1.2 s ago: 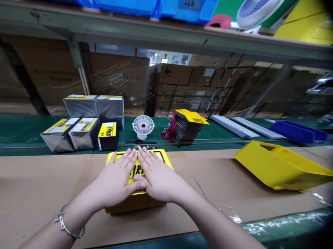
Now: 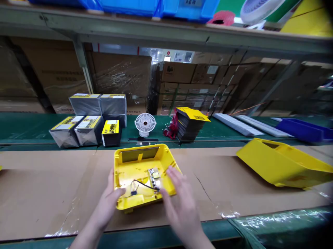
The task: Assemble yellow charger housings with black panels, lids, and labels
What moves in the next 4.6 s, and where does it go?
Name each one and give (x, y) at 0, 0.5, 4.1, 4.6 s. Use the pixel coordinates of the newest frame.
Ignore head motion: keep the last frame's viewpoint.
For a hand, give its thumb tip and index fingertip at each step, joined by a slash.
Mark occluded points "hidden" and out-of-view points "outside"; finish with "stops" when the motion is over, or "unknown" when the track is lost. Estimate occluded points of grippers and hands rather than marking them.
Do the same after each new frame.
yellow charger housing with printed label: (146, 176) (228, 161) hidden hidden
left hand: (125, 183)/(115, 166) (157, 192)/(157, 179) (111, 159)/(114, 163) outside
right hand: (162, 193)/(165, 172) (215, 178)/(213, 167) unknown

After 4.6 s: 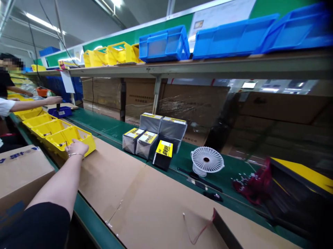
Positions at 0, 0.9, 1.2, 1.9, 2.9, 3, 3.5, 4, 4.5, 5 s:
yellow charger housing with QR code: (71, 143) (189, 230) (197, 248) (197, 248) outside outside outside (208, 240) (208, 237) (207, 237)
black panel with red wire: hidden (283, 227) (212, 193) (205, 200) (214, 223) (214, 222) (207, 219) hidden hidden hidden
left hand: (92, 141)/(87, 137) (163, 193)/(168, 167) (178, 182)/(177, 176) (180, 189)/(187, 190) (188, 197)/(183, 197) (186, 196)/(180, 195) (188, 197)/(183, 196) (159, 221)/(190, 217) (194, 190)/(186, 189) (167, 163)/(165, 155)

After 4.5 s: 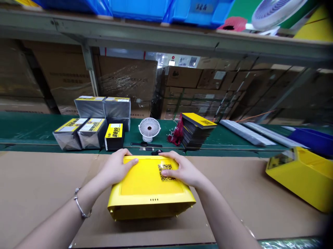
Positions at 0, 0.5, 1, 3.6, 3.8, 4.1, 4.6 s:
yellow charger housing with QR code: (151, 185) (150, 185) (120, 178) stops
yellow printed label plate with window: (114, 131) (115, 130) (104, 116) (134, 196) (153, 208) (168, 214) (177, 219)
left hand: (137, 158)/(132, 160) (116, 143)/(114, 137) (86, 124)/(78, 118) (112, 163)/(156, 161) (127, 178)/(162, 164) (158, 189)/(157, 173) (179, 200)/(164, 174)
right hand: (162, 172)/(160, 156) (164, 162)/(161, 153) (174, 155)/(171, 152) unknown

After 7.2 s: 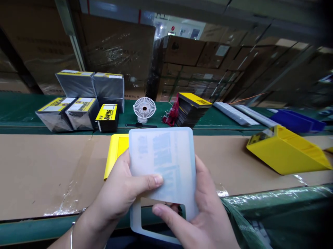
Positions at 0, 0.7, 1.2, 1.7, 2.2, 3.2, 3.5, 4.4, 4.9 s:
yellow printed label plate with window: (163, 180) (160, 181) (160, 180) (160, 182) (160, 182) (153, 183) (153, 185) (157, 183) (156, 186)
left hand: (167, 175)/(158, 150) (173, 175)/(150, 147) (171, 177)/(151, 152) (161, 185)/(150, 148) (166, 174)/(151, 150) (158, 172)/(146, 148) (163, 177)/(149, 150) (166, 182)/(150, 151) (161, 174)/(152, 155)
right hand: (161, 196)/(182, 150) (156, 198)/(181, 152) (152, 206)/(183, 154) (160, 198)/(177, 146) (156, 201)/(183, 150) (152, 208)/(174, 151) (151, 208)/(175, 152) (153, 209)/(178, 148) (154, 209)/(178, 150)

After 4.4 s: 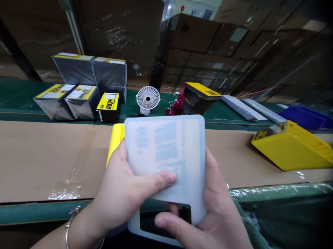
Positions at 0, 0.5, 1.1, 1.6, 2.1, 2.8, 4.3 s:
yellow printed label plate with window: (165, 176) (163, 179) (151, 160) (147, 157) (146, 158) (146, 154) (159, 171)
left hand: (176, 176)/(157, 142) (170, 167)/(159, 146) (159, 162)/(161, 157) (159, 166)/(162, 154) (159, 175)/(158, 163) (161, 169)/(154, 163) (156, 156)/(156, 143)
right hand: (159, 203)/(189, 139) (160, 202)/(188, 141) (160, 165)/(179, 133) (161, 160)/(177, 127) (167, 164)/(186, 125) (166, 169)/(191, 127) outside/(214, 167)

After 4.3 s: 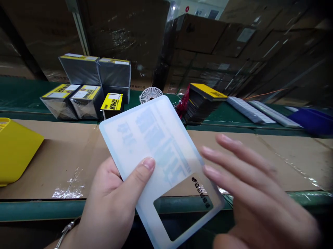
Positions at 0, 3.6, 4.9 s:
yellow printed label plate with window: (159, 169) (185, 114) (158, 143)
left hand: (156, 154)/(157, 143) (150, 161)/(163, 95) (156, 163)/(152, 132)
right hand: outside/(212, 167) (233, 132)/(220, 118) (186, 158)/(185, 144)

